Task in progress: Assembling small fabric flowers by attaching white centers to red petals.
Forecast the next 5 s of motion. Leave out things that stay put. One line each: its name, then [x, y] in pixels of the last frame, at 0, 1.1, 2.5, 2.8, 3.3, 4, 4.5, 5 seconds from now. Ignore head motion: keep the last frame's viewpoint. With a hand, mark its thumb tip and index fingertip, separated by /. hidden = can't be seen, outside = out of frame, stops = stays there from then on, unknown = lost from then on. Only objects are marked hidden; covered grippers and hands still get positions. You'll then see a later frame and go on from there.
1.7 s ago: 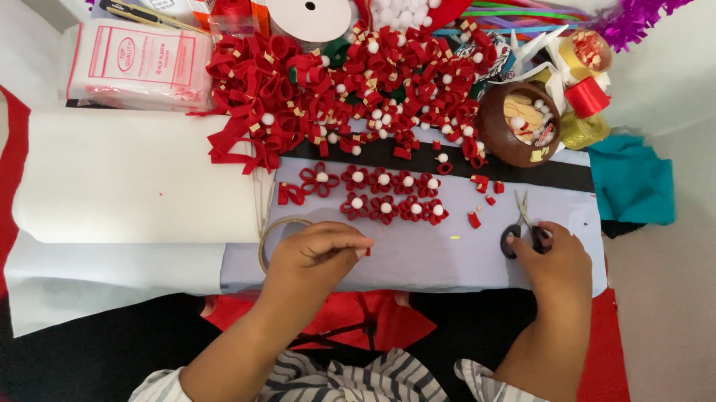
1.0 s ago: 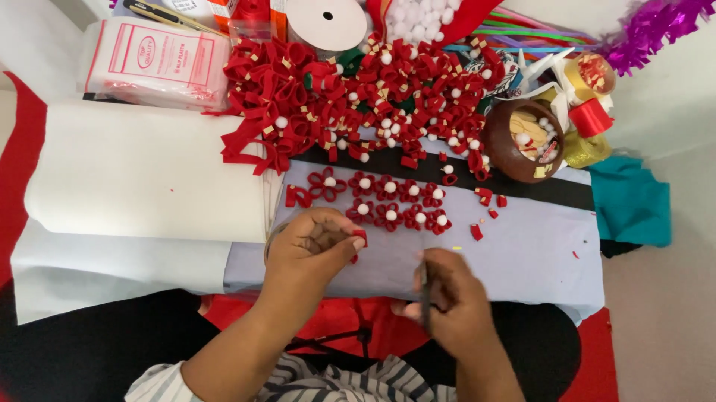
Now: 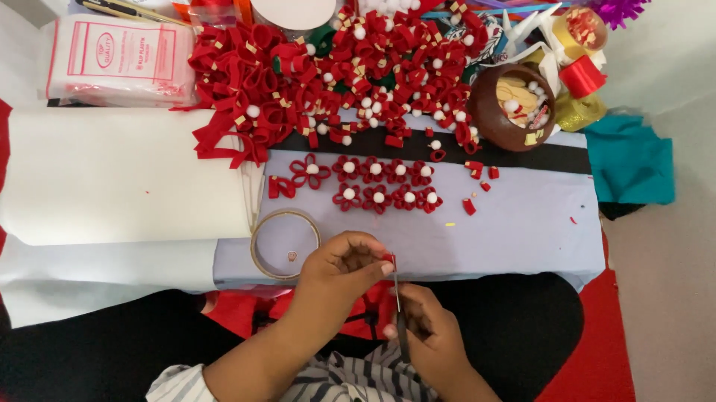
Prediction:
black-handled scissors: [399, 315] [409, 333] [508, 200] [508, 208] stops
red fabric loop petal: [388, 260] [413, 284] hidden [385, 257] [365, 237] [362, 231] [359, 230] [348, 242]
left hand: [384, 270]/[382, 252] [406, 292]/[411, 282] [400, 306]/[416, 300] [380, 269]/[383, 250] [348, 247]/[357, 234] [350, 236]/[353, 223] [351, 233]/[359, 221] [344, 238]/[340, 236]
right hand: [387, 325]/[394, 290] [397, 343]/[405, 316] [497, 218]/[518, 199] [412, 269]/[417, 255] [376, 245]/[376, 228] [373, 236]/[369, 234] [369, 233]/[365, 231] [369, 249]/[366, 245]

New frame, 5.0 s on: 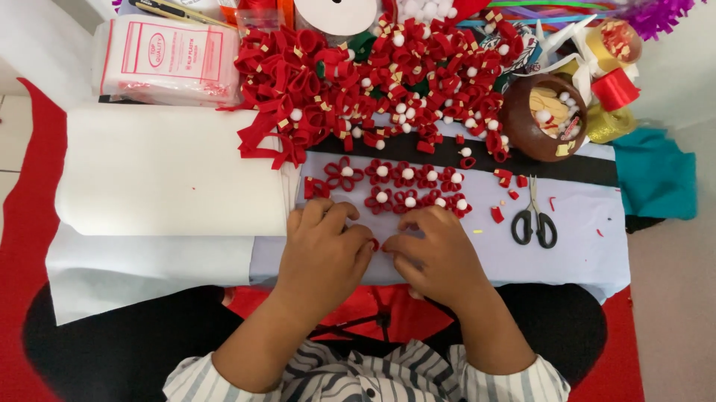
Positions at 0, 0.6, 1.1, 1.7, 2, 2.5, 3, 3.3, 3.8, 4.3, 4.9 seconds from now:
left hand: [370, 240]/[365, 237] [368, 237]/[365, 235] [370, 236]/[362, 237] [371, 237]/[361, 238] [370, 236]/[364, 236] [366, 251]/[367, 235] [370, 255]/[367, 234] [372, 253]/[367, 232] [388, 258]/[373, 226] [391, 257]/[373, 211] [387, 252]/[369, 209]
right hand: [393, 251]/[389, 247] [390, 246]/[383, 247] [386, 250]/[381, 248] [383, 252]/[383, 248] [385, 255]/[384, 244] [387, 252]/[392, 240] [392, 254]/[399, 248] [391, 250]/[401, 249] [475, 118]/[478, 117] [473, 71]/[477, 84] [455, 76]/[457, 65]

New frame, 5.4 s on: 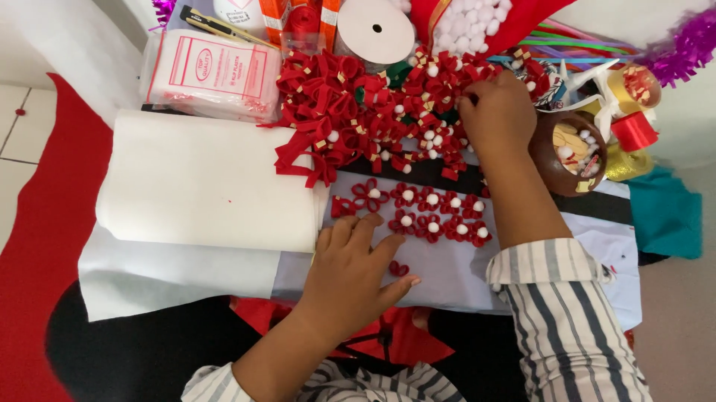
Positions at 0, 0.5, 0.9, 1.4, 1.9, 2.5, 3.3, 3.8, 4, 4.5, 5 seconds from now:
red fabric loop petal: hidden hidden [463, 229] [429, 277] [421, 270] [412, 270] [414, 271] [409, 271] stops
left hand: [416, 276]/[400, 235] [405, 270]/[397, 237] [410, 278]/[412, 255] [428, 293]/[427, 276] [411, 287]/[410, 272] [405, 280]/[386, 241] [406, 276]/[392, 247] stops
right hand: [465, 99]/[471, 94] [509, 96]/[504, 92] [474, 232]/[468, 223] [434, 280]/[431, 269] [426, 279]/[426, 269] [418, 281]/[420, 267] [423, 270]/[421, 267] [426, 274]/[422, 266] [428, 267]/[416, 268] [414, 276]/[411, 272] [414, 275]/[411, 275]

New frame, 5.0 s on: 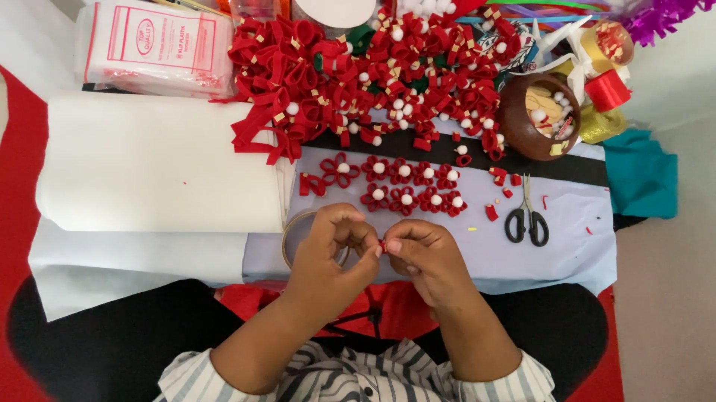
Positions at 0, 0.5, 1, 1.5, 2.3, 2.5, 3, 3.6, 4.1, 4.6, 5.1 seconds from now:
red fabric loop petal: [381, 245] [382, 242] [389, 247] [384, 239] [387, 235] [388, 234] [389, 234] [389, 236] [315, 189] [321, 191] hidden
left hand: [375, 250]/[362, 218] [375, 249]/[363, 218] [388, 253]/[378, 225] [380, 244]/[379, 224] [379, 237]/[379, 221] [378, 235]/[383, 220] [378, 239]/[390, 236] [380, 244]/[389, 236] [312, 199]/[316, 192] [319, 201]/[320, 195] [371, 243]/[369, 244]
right hand: [388, 244]/[385, 244] [384, 245]/[382, 240] [397, 240]/[395, 247] [399, 232]/[391, 226] [396, 231]/[392, 226] [395, 229]/[391, 226] [397, 229]/[390, 227] [412, 231]/[412, 220] [348, 256]/[358, 244] [340, 259]/[348, 258] [428, 244]/[424, 235]

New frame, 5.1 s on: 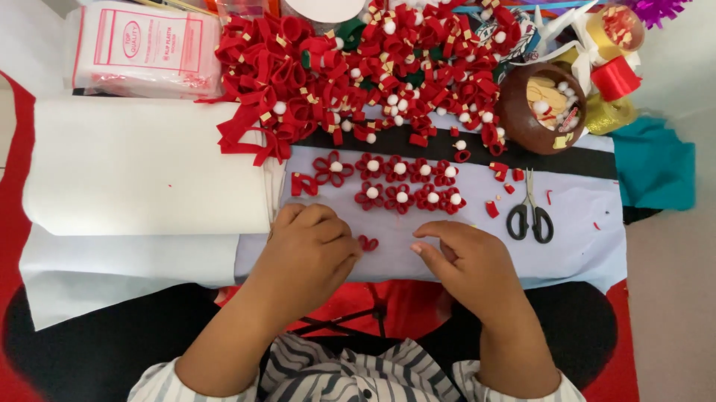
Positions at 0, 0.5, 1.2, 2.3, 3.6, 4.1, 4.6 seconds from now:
red fabric loop petal: hidden hidden hidden [410, 245] [380, 247] [382, 261] [386, 265]
left hand: [360, 246]/[357, 247] [362, 242]/[355, 247] [362, 241]/[355, 245] [366, 249]/[365, 239] [373, 255]/[374, 253] [376, 263]/[383, 249] [372, 269]/[379, 258]
right hand: [419, 246]/[415, 236] [403, 244]/[400, 234] [398, 247]/[394, 236] [421, 249]/[409, 237] [386, 261]/[383, 253] [382, 263]/[384, 259] [391, 273]/[395, 268]

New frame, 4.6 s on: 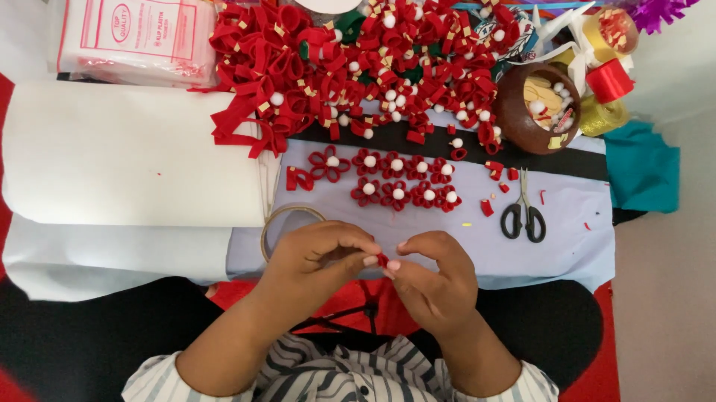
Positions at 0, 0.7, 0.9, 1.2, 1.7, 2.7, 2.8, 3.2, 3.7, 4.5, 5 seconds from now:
red fabric loop petal: [383, 260] [383, 259] [384, 257] [379, 262] [378, 263] [377, 258] [373, 259] [363, 255] stops
left hand: [369, 264]/[376, 254] [369, 265]/[385, 253] [364, 257]/[378, 241] [367, 265]/[378, 257] [364, 264]/[374, 259] [352, 238]/[357, 228] [349, 233]/[352, 223] [351, 227]/[352, 225] [354, 232]/[358, 225] [347, 245]/[351, 228] [349, 242]/[351, 229]
right hand: [387, 269]/[392, 264] [390, 267]/[392, 261] [387, 263]/[390, 258] [385, 267]/[383, 264] [385, 266]/[380, 265] [394, 266]/[382, 261] [389, 265]/[378, 263] [372, 251]/[378, 258] [374, 261]/[380, 247] [369, 259]/[378, 245] [369, 257]/[378, 246]

